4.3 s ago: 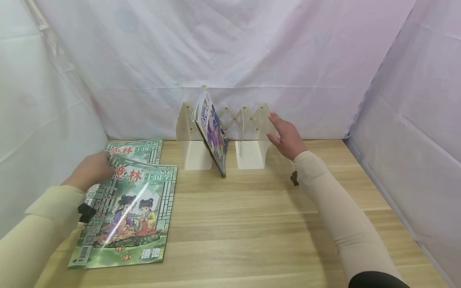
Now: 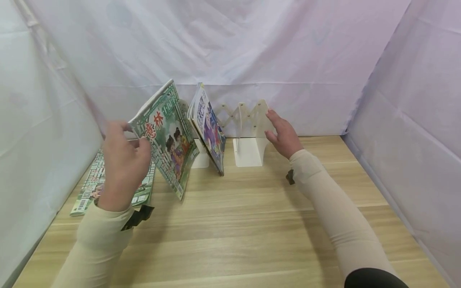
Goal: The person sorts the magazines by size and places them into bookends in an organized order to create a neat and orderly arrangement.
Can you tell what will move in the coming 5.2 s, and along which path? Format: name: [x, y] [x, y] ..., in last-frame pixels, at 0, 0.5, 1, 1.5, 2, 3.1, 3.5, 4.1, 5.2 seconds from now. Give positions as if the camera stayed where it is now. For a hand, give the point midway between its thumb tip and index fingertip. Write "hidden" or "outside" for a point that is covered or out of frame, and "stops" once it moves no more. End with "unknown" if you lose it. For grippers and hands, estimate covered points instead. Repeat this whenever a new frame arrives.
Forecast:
green illustrated magazine: [168, 141] [173, 135] [176, 131] [178, 128] stops
green illustrated magazine: [99, 178] [99, 178] [99, 178] [99, 178] [99, 178] [99, 178] [99, 178] [99, 178] [128, 170]
left hand: [137, 135] [147, 131] [154, 128] [158, 125] [157, 119] [146, 132] [138, 135] [126, 140] [112, 156]

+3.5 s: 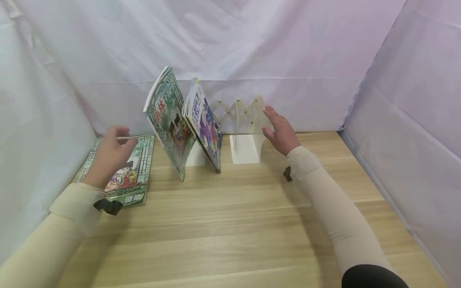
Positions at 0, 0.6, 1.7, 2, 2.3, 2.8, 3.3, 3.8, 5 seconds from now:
left hand: [131, 133] [119, 138] [105, 155] [108, 159] [111, 159] [109, 155] [102, 144] [97, 143] unknown

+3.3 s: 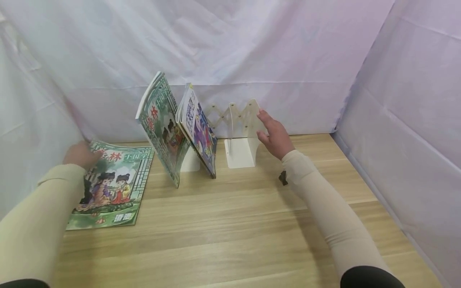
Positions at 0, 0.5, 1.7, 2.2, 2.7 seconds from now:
green illustrated magazine: [111, 186] [110, 185] hidden [101, 189] hidden

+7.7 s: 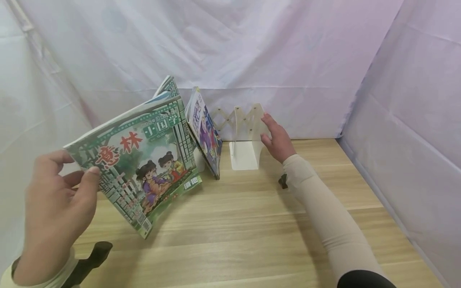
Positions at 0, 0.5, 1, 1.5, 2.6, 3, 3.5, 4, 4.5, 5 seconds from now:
green illustrated magazine: [144, 164] [145, 164] [148, 166] [159, 161] [176, 149] [179, 147] [179, 145] [177, 145] [178, 139] [180, 135]
left hand: [85, 164] [85, 161] [98, 158] [119, 153] [147, 143] [157, 152] [162, 169] [162, 168] [168, 163] [171, 158]
right hand: [263, 124] [269, 131] [281, 139] stops

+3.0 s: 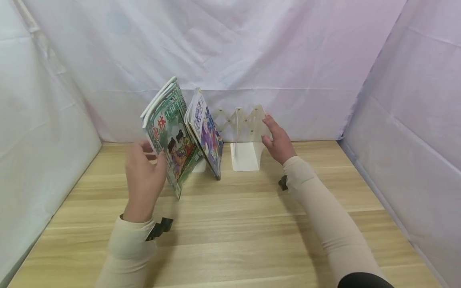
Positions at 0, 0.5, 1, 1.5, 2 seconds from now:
green illustrated magazine: [175, 142] [174, 141] [171, 141] [171, 136] [172, 132]
left hand: [154, 149] [160, 166] [160, 166] [165, 160] [167, 155]

